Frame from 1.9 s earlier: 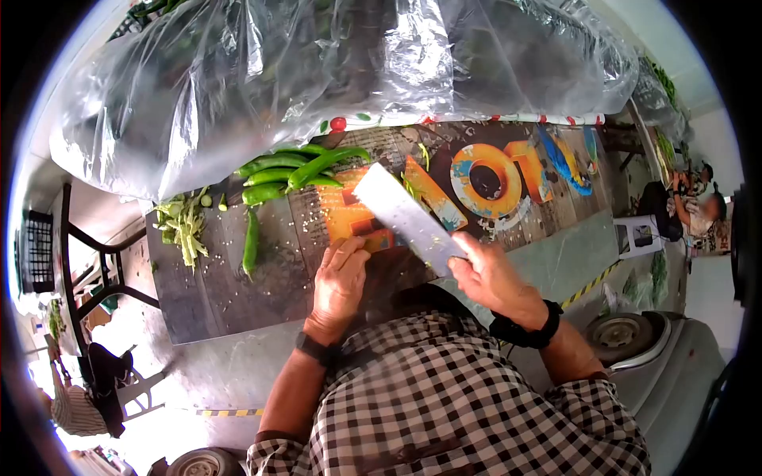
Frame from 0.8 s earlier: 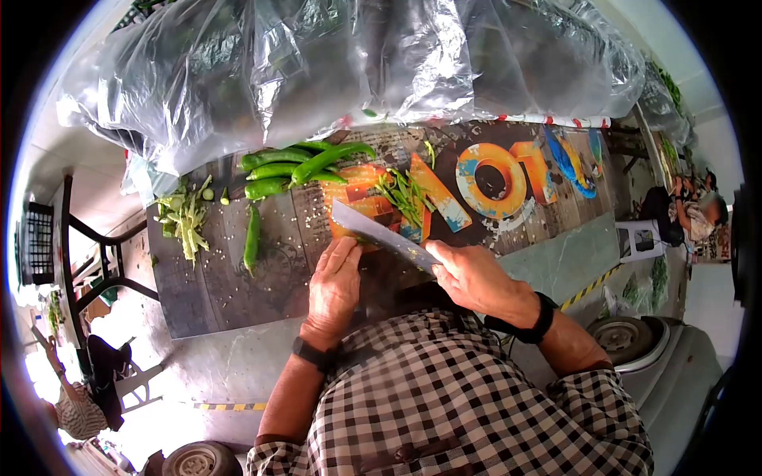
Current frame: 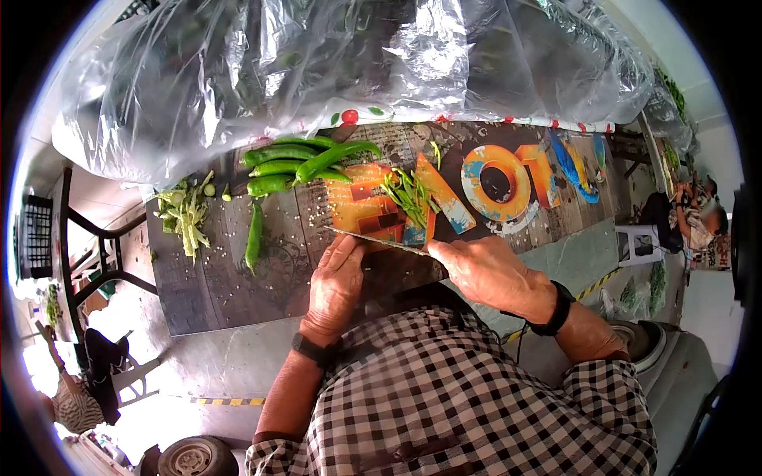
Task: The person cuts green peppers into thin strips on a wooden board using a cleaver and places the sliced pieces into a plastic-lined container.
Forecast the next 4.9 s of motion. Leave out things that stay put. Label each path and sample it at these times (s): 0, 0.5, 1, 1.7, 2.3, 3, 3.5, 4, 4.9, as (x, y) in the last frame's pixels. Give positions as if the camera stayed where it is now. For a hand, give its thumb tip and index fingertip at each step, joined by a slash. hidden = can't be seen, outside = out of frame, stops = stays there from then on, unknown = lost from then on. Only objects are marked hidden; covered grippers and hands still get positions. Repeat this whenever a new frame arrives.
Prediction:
steel cleaver with red handle: (381, 242) (354, 226) (399, 229) (392, 230) (397, 228) (393, 228) (360, 213) (410, 215) (403, 216)
left hand: (355, 265)/(362, 247) (355, 262)/(362, 244) (356, 257)/(364, 242) (354, 258)/(362, 242) (361, 255)/(365, 238) (357, 249)/(364, 236) (358, 249)/(365, 234) (347, 253)/(354, 237) (360, 253)/(365, 243)
right hand: (450, 267)/(434, 248) (417, 259)/(406, 238) (447, 267)/(438, 242) (446, 265)/(435, 238) (447, 264)/(437, 243) (452, 251)/(444, 235) (417, 245)/(407, 224) (461, 254)/(457, 233) (453, 257)/(447, 239)

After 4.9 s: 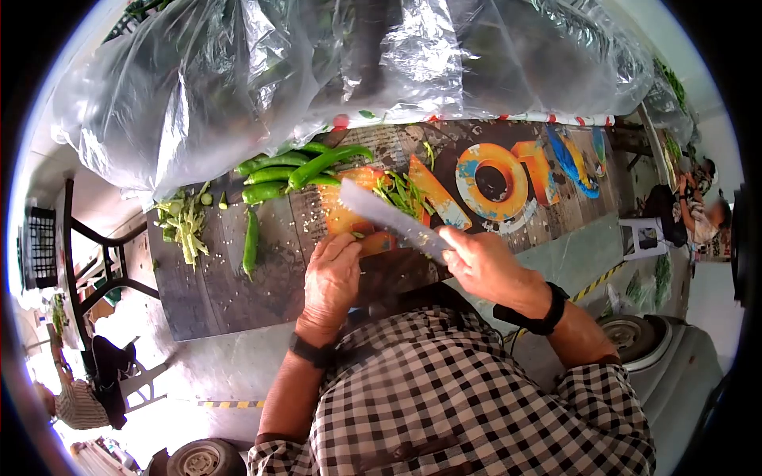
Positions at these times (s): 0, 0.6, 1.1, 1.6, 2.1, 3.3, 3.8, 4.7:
steel cleaver with red handle: (395, 220) (352, 245) (433, 182) (387, 229) (383, 230) (325, 248) (312, 260) (318, 235)
green pepper: (251, 242) (251, 242) (254, 234) (277, 249) (288, 254) (283, 284) (282, 291) (309, 265)
left hand: (354, 258)/(359, 248) (253, 255)/(244, 234) (256, 259)/(240, 231) (275, 263)/(265, 233) (296, 262)/(286, 245) (288, 290)/(275, 283) (280, 304)/(268, 290) (309, 286)/(297, 274)
right hand: (446, 260)/(440, 242) (404, 271)/(403, 259) (472, 228)/(467, 210) (434, 258)/(435, 259) (431, 265)/(426, 251) (381, 278)/(376, 265) (370, 280)/(357, 262) (372, 270)/(363, 252)

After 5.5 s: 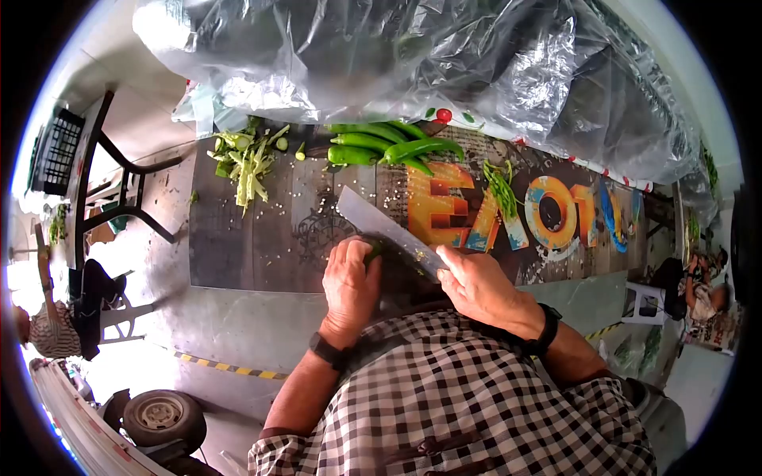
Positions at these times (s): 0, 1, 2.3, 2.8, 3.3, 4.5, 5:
steel cleaver with red handle: (391, 233) (391, 200) (406, 238) (507, 221) (454, 233) (448, 236) (442, 232)
green pepper: (370, 249) (335, 257) (267, 233) (407, 214) (393, 221) (400, 244) (402, 245)
left hand: (375, 260)/(367, 253) (350, 260)/(340, 238) (278, 238)/(275, 216) (413, 225)/(406, 205) (385, 229)/(383, 220) (388, 237)/(387, 236) (389, 236)/(388, 235)
right hand: (439, 274)/(436, 264) (442, 249)/(453, 248) (447, 274)/(444, 265) (527, 269)/(521, 257) (487, 277)/(484, 271) (492, 274)/(476, 256) (486, 265)/(476, 252)

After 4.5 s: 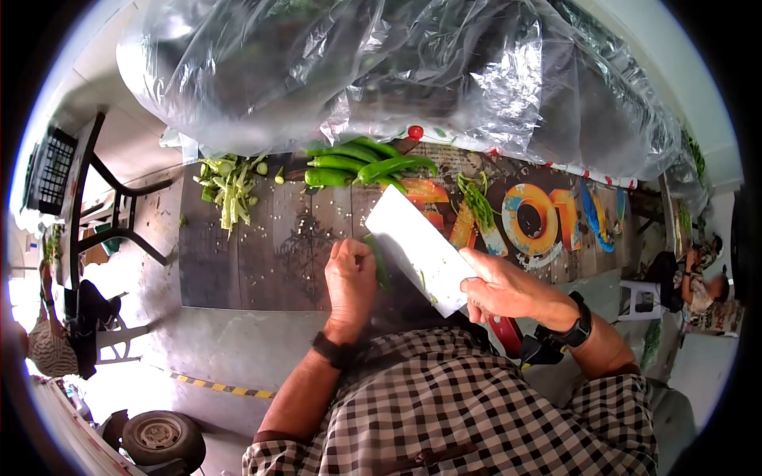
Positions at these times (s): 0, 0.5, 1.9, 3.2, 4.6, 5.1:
steel cleaver with red handle: (420, 250) (415, 247) (423, 279) (423, 291) (422, 276) (421, 274)
left hand: (365, 254)/(364, 253) (367, 253)/(365, 253) (367, 255)/(367, 255) (368, 253)/(364, 237) stops
right hand: (465, 285)/(451, 268) (459, 276)/(450, 264) (461, 313)/(463, 303) (457, 339)/(464, 326) (457, 314)/(456, 300) (456, 312)/(437, 293)

